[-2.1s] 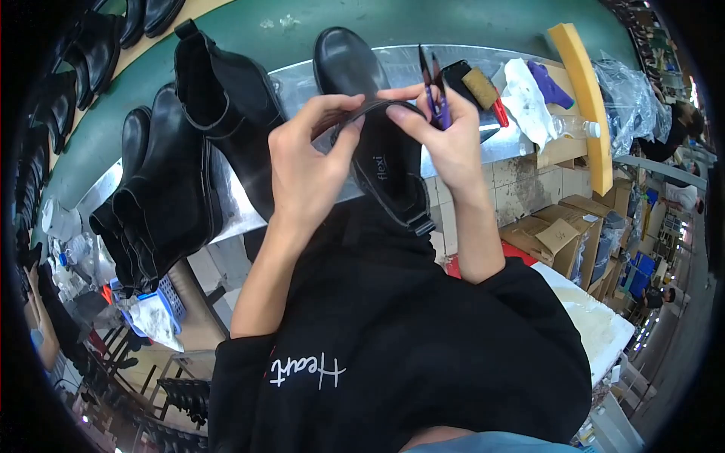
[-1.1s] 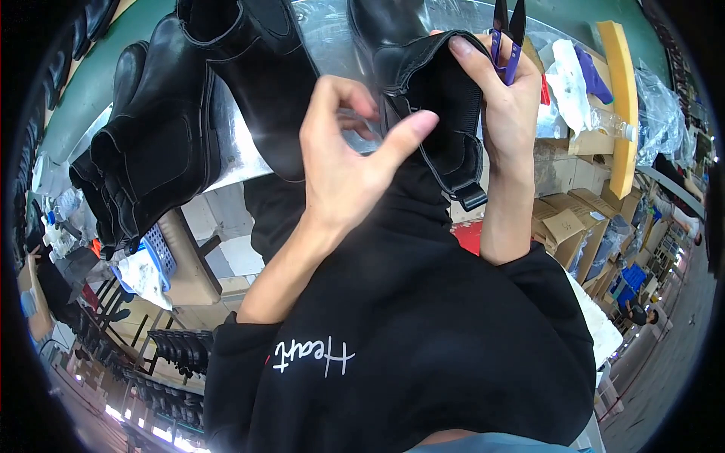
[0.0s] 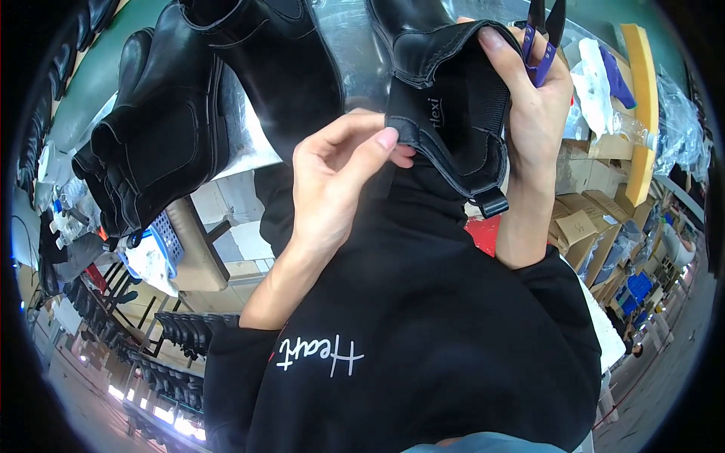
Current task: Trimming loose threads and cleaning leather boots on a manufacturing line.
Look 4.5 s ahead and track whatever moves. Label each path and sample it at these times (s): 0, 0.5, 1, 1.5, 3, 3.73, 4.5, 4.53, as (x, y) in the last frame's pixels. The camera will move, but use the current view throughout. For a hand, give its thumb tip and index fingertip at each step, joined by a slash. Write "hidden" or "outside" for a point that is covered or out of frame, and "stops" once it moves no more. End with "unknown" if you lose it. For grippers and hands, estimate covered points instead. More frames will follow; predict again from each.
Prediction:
black leather ankle boot: (442, 96) (430, 92) (443, 88) (432, 94) (428, 92) (436, 62) (433, 73) (435, 75)
purple-handled thread snips: (542, 45) (582, 120) (449, 9) (399, 52) (405, 69) outside (414, 123) (417, 126)
left hand: (388, 132)/(404, 128) (359, 116)/(364, 106) (363, 98)/(372, 94) (342, 118)/(348, 102) (342, 124)/(345, 107) (399, 114)/(391, 98) (363, 122)/(372, 106) (362, 123)/(372, 105)
right hand: (483, 37)/(484, 48) (518, 74)/(536, 103) (454, 11)/(441, 14) (399, 68)/(399, 60) (405, 79)/(409, 70) outside (413, 149)/(415, 96) (415, 150)/(417, 97)

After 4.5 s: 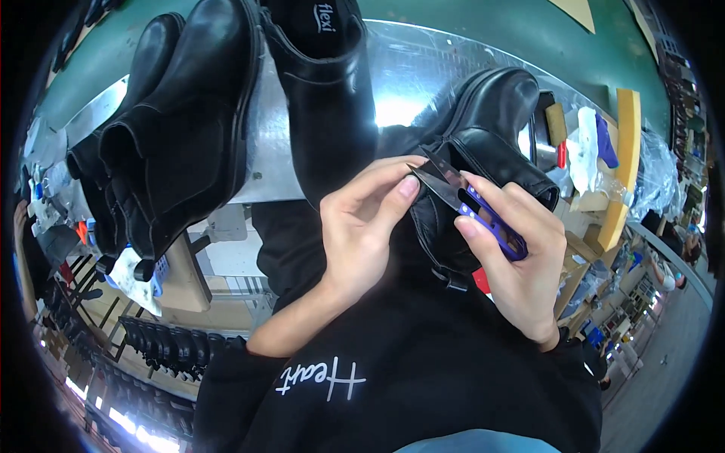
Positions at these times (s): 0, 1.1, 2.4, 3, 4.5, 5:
black leather ankle boot: (485, 156) (485, 178) (482, 175) (484, 170) (463, 171) (484, 178)
purple-handled thread snips: (467, 202) (475, 211) (587, 229) hidden hidden (564, 168)
left hand: (413, 186)/(422, 170) (422, 197)/(430, 174) (413, 169)/(414, 137) (454, 155)/(445, 156) (419, 178)/(405, 189) (451, 168)/(441, 119)
right hand: (461, 221)/(472, 177) (469, 227)/(479, 193) (578, 261)/(573, 190) (513, 153)/(501, 146) (509, 150)/(495, 165) (544, 155)/(525, 156)

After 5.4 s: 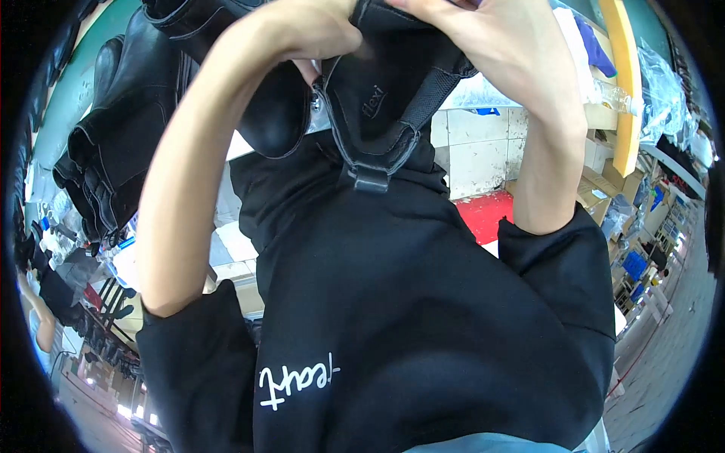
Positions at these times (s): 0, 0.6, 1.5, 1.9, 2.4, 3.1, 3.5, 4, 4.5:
black leather ankle boot: (391, 74) (413, 95) (431, 17) (487, 3) outside (443, 35) (422, 48) (426, 71) (410, 30)
purple-handled thread snips: hidden hidden (576, 103) (614, 83) (552, 39) (413, 194) (334, 211) outside outside
left hand: (379, 54)/(373, 26) (371, 68)/(377, 81) (418, 29)/(402, 29) (453, 1)/outside outside (398, 25)/(398, 38) (374, 36)/(364, 40) (368, 46)/(359, 34) (380, 60)/(382, 75)
right hand: outside/(478, 2) outside/(494, 7) (523, 84)/(545, 106) (558, 56)/(569, 77) (526, 28)/(547, 33) (432, 127)/(456, 147) (377, 167)/(390, 161) outside (403, 9)/outside

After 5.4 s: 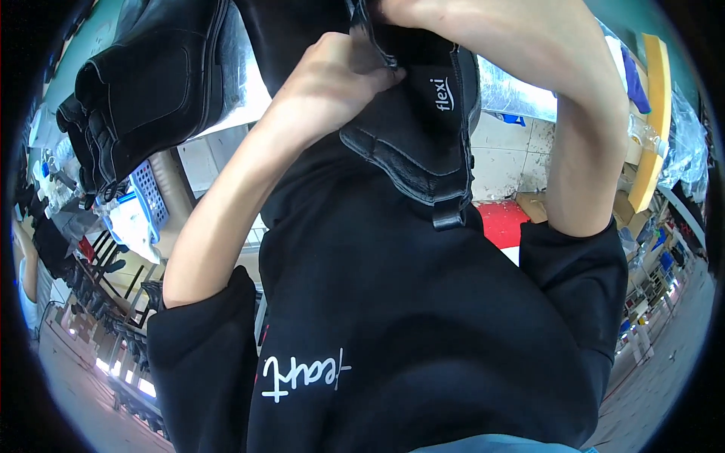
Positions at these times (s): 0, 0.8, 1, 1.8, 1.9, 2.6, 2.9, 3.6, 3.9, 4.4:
black leather ankle boot: (419, 96) (418, 79) (419, 81) (422, 119) (423, 122) (428, 122) (435, 115) (452, 119) (442, 106) (434, 110)
purple-handled thread snips: hidden hidden hidden (461, 6) (467, 10) (511, 27) (524, 34) (623, 75) (514, 187) (551, 116)
left hand: (394, 69)/(386, 59) (383, 84)/(389, 89) (386, 87)/(391, 87) (401, 109)/(394, 95) (403, 106)/(400, 92) (389, 116)/(396, 113) (396, 114)/(397, 110) (382, 121)/(402, 112) (377, 137)/(408, 109) (416, 106)/(388, 91)
right hand: outside outside outside (421, 36)/(464, 27) (424, 38)/(469, 32) (457, 14)/(511, 5) (472, 46)/(525, 39) (563, 122)/(586, 76) (509, 249)/(536, 166) (523, 110)/(526, 136)

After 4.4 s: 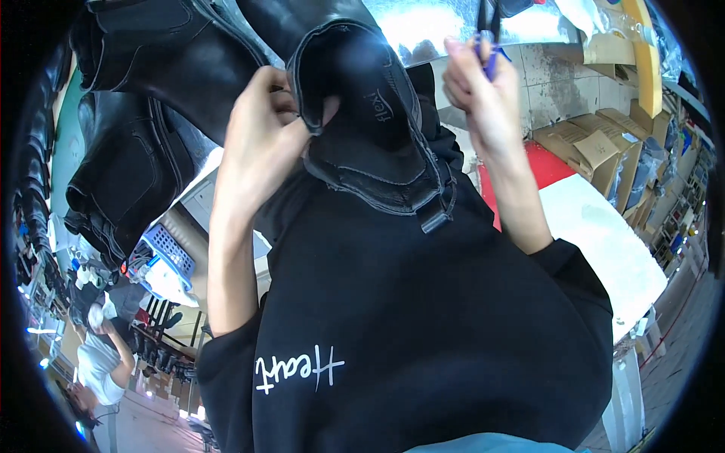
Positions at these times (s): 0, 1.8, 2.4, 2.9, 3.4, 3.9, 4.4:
black leather ankle boot: (357, 91) (340, 86) (355, 66) (330, 59) (335, 59) (324, 45) outside
purple-handled thread snips: (488, 40) outside outside outside outside outside (381, 68)
left hand: (333, 96)/(307, 93) (290, 88)/(302, 84) (301, 71)/(312, 67) (309, 81)/(314, 70) (306, 88)/(311, 84) (304, 61)/(282, 27) (306, 57)/(294, 14)
right hand: (452, 47)/(470, 74) outside outside outside outside (299, 14)/outside (373, 93)/(445, 58)

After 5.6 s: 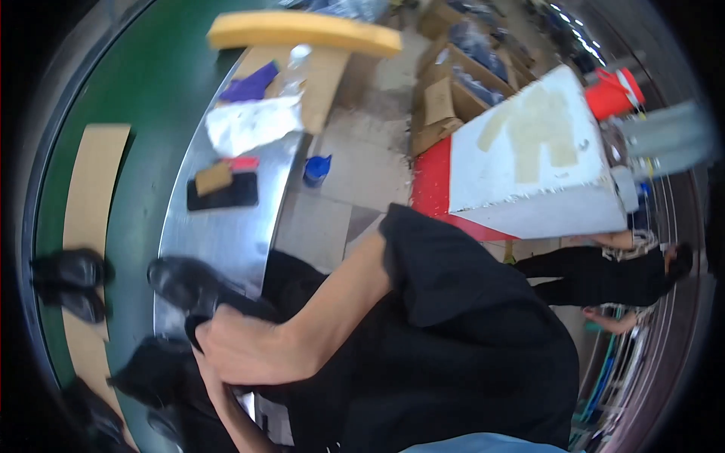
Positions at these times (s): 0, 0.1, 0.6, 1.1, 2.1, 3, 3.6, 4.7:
black leather ankle boot: (210, 297) (203, 289) (204, 296) (196, 303) (227, 304) (247, 291) (248, 296) (240, 277)
purple-handled thread snips: hidden hidden hidden hidden hidden (223, 318) (217, 312) (236, 301)
left hand: (238, 326)/(220, 302) (228, 314)/(212, 300) (241, 322)/(243, 309) (236, 314)/(235, 310) (236, 315)/(247, 320) (236, 316)/(232, 306) (223, 317)/(225, 307) (236, 304)/(237, 296)
right hand: (238, 357)/(240, 351) (245, 339)/(244, 332) (245, 322)/(240, 314) (222, 321)/(219, 316) (245, 299)/(231, 296) (231, 310)/(229, 300) (223, 313)/(221, 298) (245, 284)/(227, 298)

